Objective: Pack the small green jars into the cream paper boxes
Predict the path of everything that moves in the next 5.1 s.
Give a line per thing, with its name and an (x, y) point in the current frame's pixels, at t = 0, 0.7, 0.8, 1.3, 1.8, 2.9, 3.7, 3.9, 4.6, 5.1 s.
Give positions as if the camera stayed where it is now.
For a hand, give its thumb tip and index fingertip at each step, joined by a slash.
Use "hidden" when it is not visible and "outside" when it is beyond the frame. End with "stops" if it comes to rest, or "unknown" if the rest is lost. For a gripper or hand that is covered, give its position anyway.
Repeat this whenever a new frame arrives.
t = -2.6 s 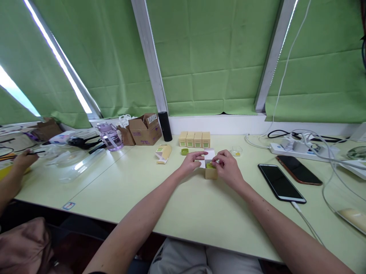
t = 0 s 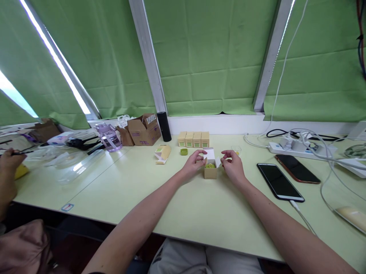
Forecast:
right hand: (220, 158)/(222, 154) (220, 160)/(221, 153) (220, 160)/(221, 153) (215, 160)/(218, 154) (213, 161)/(218, 154) (212, 162)/(217, 154) (212, 162)/(217, 154) (212, 162)/(217, 154) (215, 165)/(215, 163) (215, 168)/(215, 167)

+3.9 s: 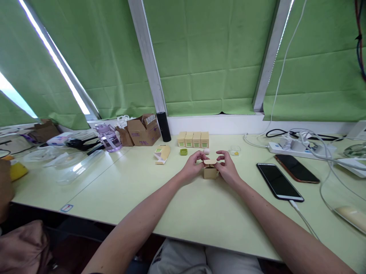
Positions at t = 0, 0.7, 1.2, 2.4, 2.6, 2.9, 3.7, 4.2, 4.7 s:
left hand: (210, 163)/(205, 161) (205, 162)/(204, 159) (209, 160)/(207, 158) (208, 165)/(208, 159) (207, 166)/(208, 159) (207, 166)/(208, 159) (205, 158)/(206, 154) (200, 159)/(202, 154) (196, 162)/(199, 158)
right hand: (212, 163)/(217, 154) (215, 165)/(215, 163) (214, 168)/(214, 167) (217, 170)/(217, 172) (217, 170)/(218, 173) (216, 171)/(217, 173) (216, 170)/(213, 162) (222, 164)/(218, 157) (224, 170)/(220, 165)

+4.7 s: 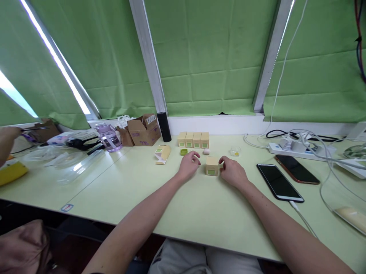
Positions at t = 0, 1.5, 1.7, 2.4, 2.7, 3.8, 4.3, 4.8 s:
cream paper box: (212, 166) (217, 145) (216, 144) (213, 138) stops
left hand: (197, 162)/(199, 159) (195, 162)/(199, 159) (195, 162)/(200, 159) (198, 163)/(202, 160) (199, 164)/(204, 161) (182, 155)/(182, 147) (183, 157)/(183, 147) (189, 155)/(186, 148)
right hand: (224, 170)/(221, 165) (219, 152)/(221, 145) (217, 153)/(216, 146) (214, 149)/(213, 140) (214, 149)/(213, 140) (208, 170)/(204, 167) (208, 170)/(204, 168) (209, 168)/(205, 164)

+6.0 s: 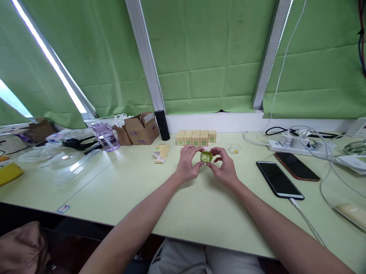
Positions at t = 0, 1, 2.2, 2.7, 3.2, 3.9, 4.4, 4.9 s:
small green jar: (206, 157) (205, 156) (207, 155) (208, 156) (207, 161) (192, 147) stops
left hand: (202, 162)/(204, 152) (203, 154)/(201, 153) (201, 157)/(201, 158) (203, 161)/(201, 161) (207, 165)/(209, 155) (195, 153)/(188, 143) (197, 154)/(189, 144) (198, 154)/(191, 145)
right hand: (208, 163)/(211, 151) (210, 162)/(206, 151) (208, 161)/(210, 152) (209, 159)/(210, 154) (205, 161)/(205, 157) (206, 163)/(198, 157) (199, 159)/(194, 157) (209, 166)/(204, 168)

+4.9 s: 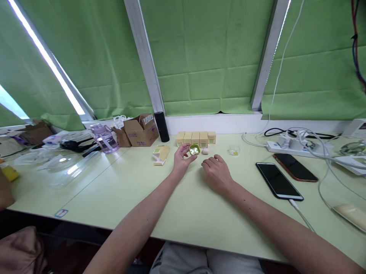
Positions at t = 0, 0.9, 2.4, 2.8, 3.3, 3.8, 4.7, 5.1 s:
small green jar: (194, 150) (202, 156) (207, 160) stops
left hand: (198, 156)/(191, 147) (204, 163)/(200, 152) (208, 167)/(205, 156) (208, 169)/(207, 157) (209, 169)/(208, 158) (210, 170)/(209, 158) (207, 166)/(206, 155) (210, 166)/(208, 153)
right hand: (209, 168)/(204, 170) (215, 155)/(215, 156) (214, 160)/(210, 159) (214, 161)/(211, 162) (215, 161)/(212, 163) (215, 161)/(211, 165) (215, 166)/(207, 153) (215, 165)/(207, 152)

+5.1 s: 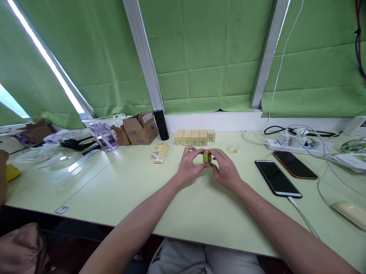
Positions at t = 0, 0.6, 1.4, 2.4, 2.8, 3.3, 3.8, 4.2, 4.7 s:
left hand: (209, 164)/(207, 151) (205, 157)/(205, 158) (204, 157)/(204, 160) (204, 157)/(204, 160) (203, 157)/(204, 160) (203, 156)/(204, 160) (197, 153)/(198, 155) (201, 160)/(202, 150) (206, 163)/(207, 152)
right hand: (213, 163)/(206, 150) (215, 161)/(209, 152) (213, 162)/(208, 153) (213, 162)/(209, 153) (213, 162)/(209, 153) (213, 161)/(209, 153) (214, 161)/(211, 152) (215, 161)/(209, 150) (212, 162)/(206, 157)

